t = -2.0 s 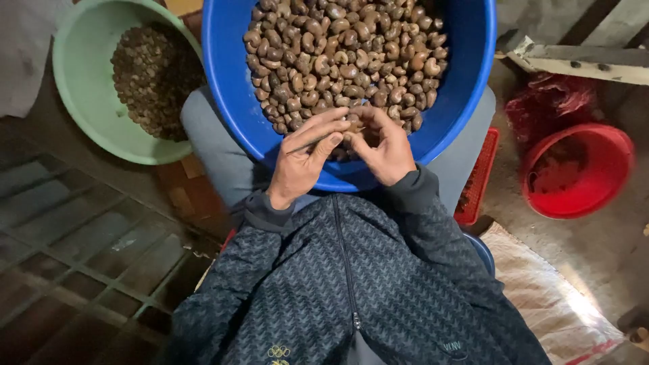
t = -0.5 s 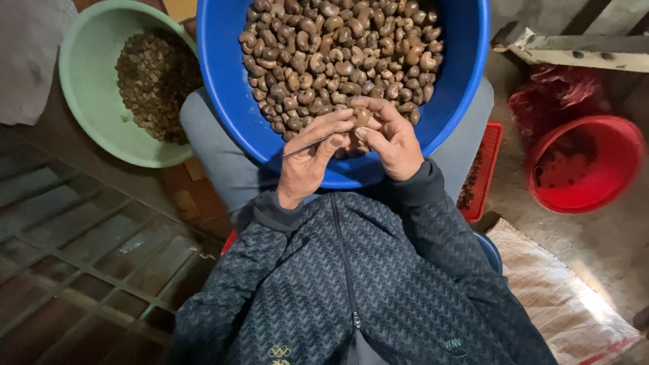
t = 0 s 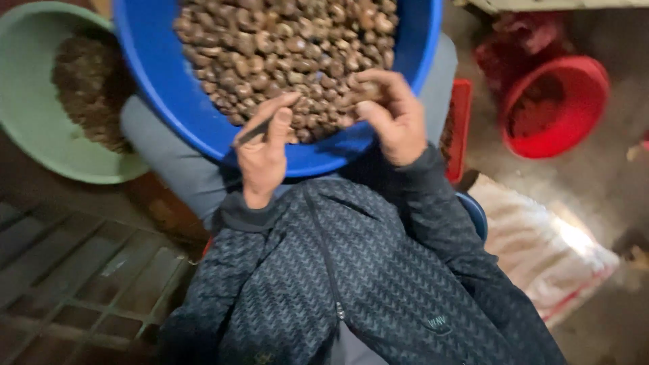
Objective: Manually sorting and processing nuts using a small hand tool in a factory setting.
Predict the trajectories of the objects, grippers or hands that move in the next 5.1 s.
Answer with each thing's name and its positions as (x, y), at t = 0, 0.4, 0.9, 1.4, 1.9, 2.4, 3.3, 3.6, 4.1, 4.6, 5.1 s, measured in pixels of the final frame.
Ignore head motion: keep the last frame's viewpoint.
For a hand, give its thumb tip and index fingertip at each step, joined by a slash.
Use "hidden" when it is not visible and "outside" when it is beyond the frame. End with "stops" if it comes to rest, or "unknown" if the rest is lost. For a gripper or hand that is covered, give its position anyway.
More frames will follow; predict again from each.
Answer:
small flat metal blade: (257, 131) (287, 118) (256, 117) (248, 120) (252, 132) (263, 134) (260, 128) (278, 115) (300, 118) (293, 120) (286, 124)
brown cashew nut in shell: hidden hidden hidden hidden (311, 88) (311, 98) (312, 103) (321, 98) (337, 103) (327, 103) (324, 105)
left hand: (287, 112)/(296, 100) (307, 109)/(317, 101) (276, 102)/(285, 90) (272, 109)/(273, 95) (271, 113)/(284, 95) (287, 117)/(298, 102) (293, 112)/(297, 101) (302, 113)/(306, 95) (317, 120)/(322, 104) (313, 120)/(321, 106) (307, 126)/(311, 108)
right hand: (360, 102)/(361, 75) (479, 183)/(480, 180) (466, 120)/(469, 102) (333, 70)/(332, 61) (319, 89)/(316, 73) (317, 114)/(310, 82) (309, 122)/(311, 93) (332, 111)/(331, 85) (342, 110)/(344, 91) (334, 116)/(328, 94) (334, 109)/(324, 90)

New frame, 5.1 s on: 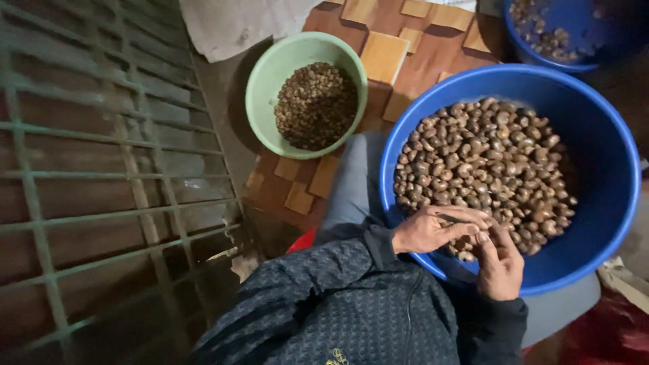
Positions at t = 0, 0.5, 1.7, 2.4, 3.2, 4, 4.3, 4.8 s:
small flat metal blade: (455, 220) (436, 207) (449, 214) (435, 201) (434, 212) stops
brown cashew nut in shell: (486, 230) (471, 218) hidden hidden hidden hidden hidden hidden
left hand: (472, 234)/(483, 225) (462, 214)/(475, 210) (471, 220)/(479, 223) (453, 203)/(465, 201) (454, 212)/(474, 209) (457, 214)/(470, 213) stops
right hand: (485, 238)/(485, 220) (472, 229)/(475, 211) outside (539, 245)/(542, 231) (466, 226)/(463, 214) (466, 227)/(474, 207) (472, 230)/(477, 210) (476, 228)/(482, 207)

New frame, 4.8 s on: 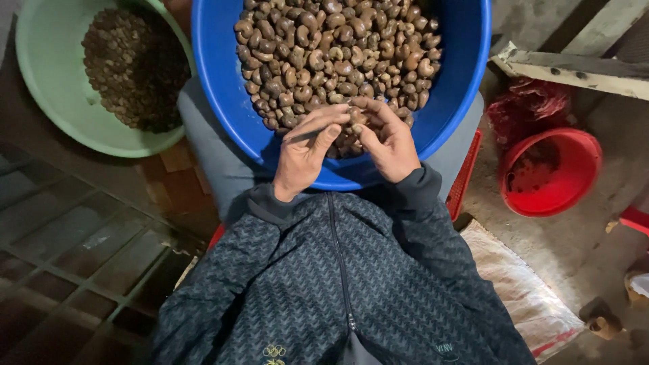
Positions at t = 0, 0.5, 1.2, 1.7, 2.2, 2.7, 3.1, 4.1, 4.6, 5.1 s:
small flat metal blade: (310, 135) (309, 133) (311, 134) (310, 133) (320, 134) (315, 131) (312, 130) (311, 121) (326, 112) (315, 115)
left hand: (334, 125)/(348, 116) (328, 122)/(343, 107) (334, 123)/(351, 110) (334, 123)/(350, 111) (347, 126)/(360, 117) (342, 121)/(354, 113) (334, 119)/(352, 111) (336, 111)/(346, 111) (346, 104)/(356, 104) (333, 112)/(342, 101)
right hand: (361, 126)/(356, 99) (358, 125)/(359, 108) (370, 120)/(365, 104) (368, 121)/(368, 103) (363, 123)/(367, 97) (356, 126)/(362, 101) (354, 128)/(362, 105) (472, 142)/(478, 136) (455, 249)/(464, 248) (439, 101)/(438, 88)

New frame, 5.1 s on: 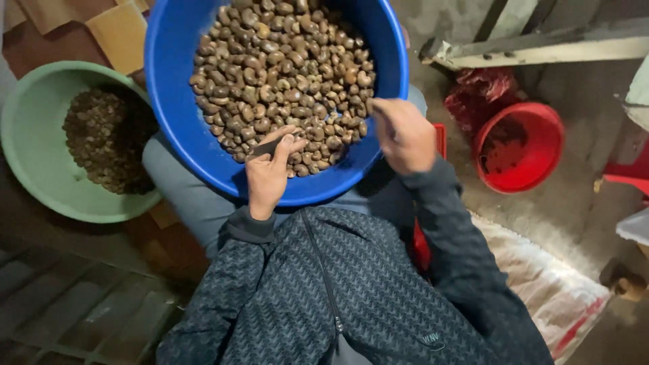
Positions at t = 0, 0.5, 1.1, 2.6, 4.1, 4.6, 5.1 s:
small flat metal blade: (271, 147) (271, 148) (263, 160) (268, 165) stops
right hand: (376, 111)/(370, 100) (339, 106)/(343, 94) (315, 144)/(317, 125) (310, 147)/(306, 129) (310, 145)/(303, 118) (312, 143)/(301, 114) (310, 148)/(301, 121)

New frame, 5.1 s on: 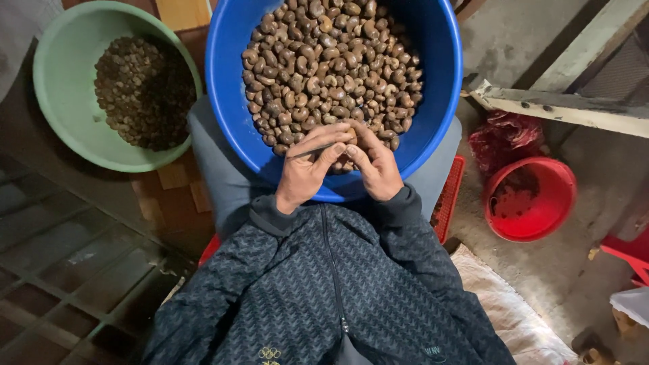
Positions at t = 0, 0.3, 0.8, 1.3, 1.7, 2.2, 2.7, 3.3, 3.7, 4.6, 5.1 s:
small flat metal blade: (313, 151) (311, 150) (313, 148) (324, 139) (328, 143) (322, 141) (313, 143) (315, 150) stops
brown cashew nut in shell: (350, 137) (350, 137) (370, 141) hidden hidden hidden hidden hidden hidden hidden hidden
brown cashew nut in shell: hidden hidden hidden hidden hidden hidden (363, 119) (352, 132) (356, 138) stops
right hand: (352, 147)/(349, 119) (353, 148)/(345, 121) (374, 149)/(364, 128) (453, 244)/(463, 245) (462, 235)/(471, 232) (388, 108)/(391, 102) (357, 128)/(364, 118) (356, 144)/(352, 127) (353, 147)/(351, 133) (350, 156)/(345, 144) (356, 150)/(354, 136)

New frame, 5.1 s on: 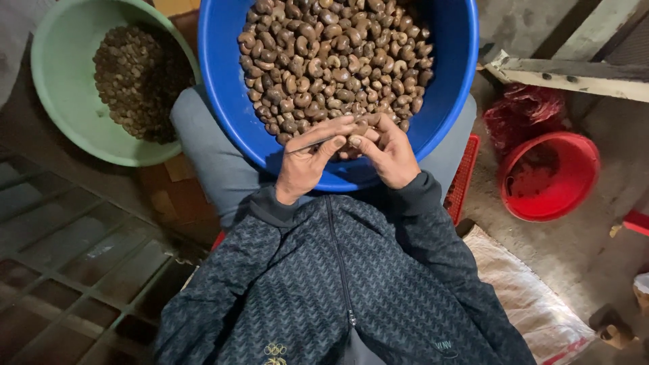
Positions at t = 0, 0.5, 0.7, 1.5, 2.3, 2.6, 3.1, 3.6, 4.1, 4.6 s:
left hand: (340, 137)/(350, 125) (340, 137)/(350, 128) (335, 135)/(345, 125) (338, 135)/(349, 125) (337, 134)/(348, 125) (341, 138)/(352, 132) (335, 129)/(345, 122) stops

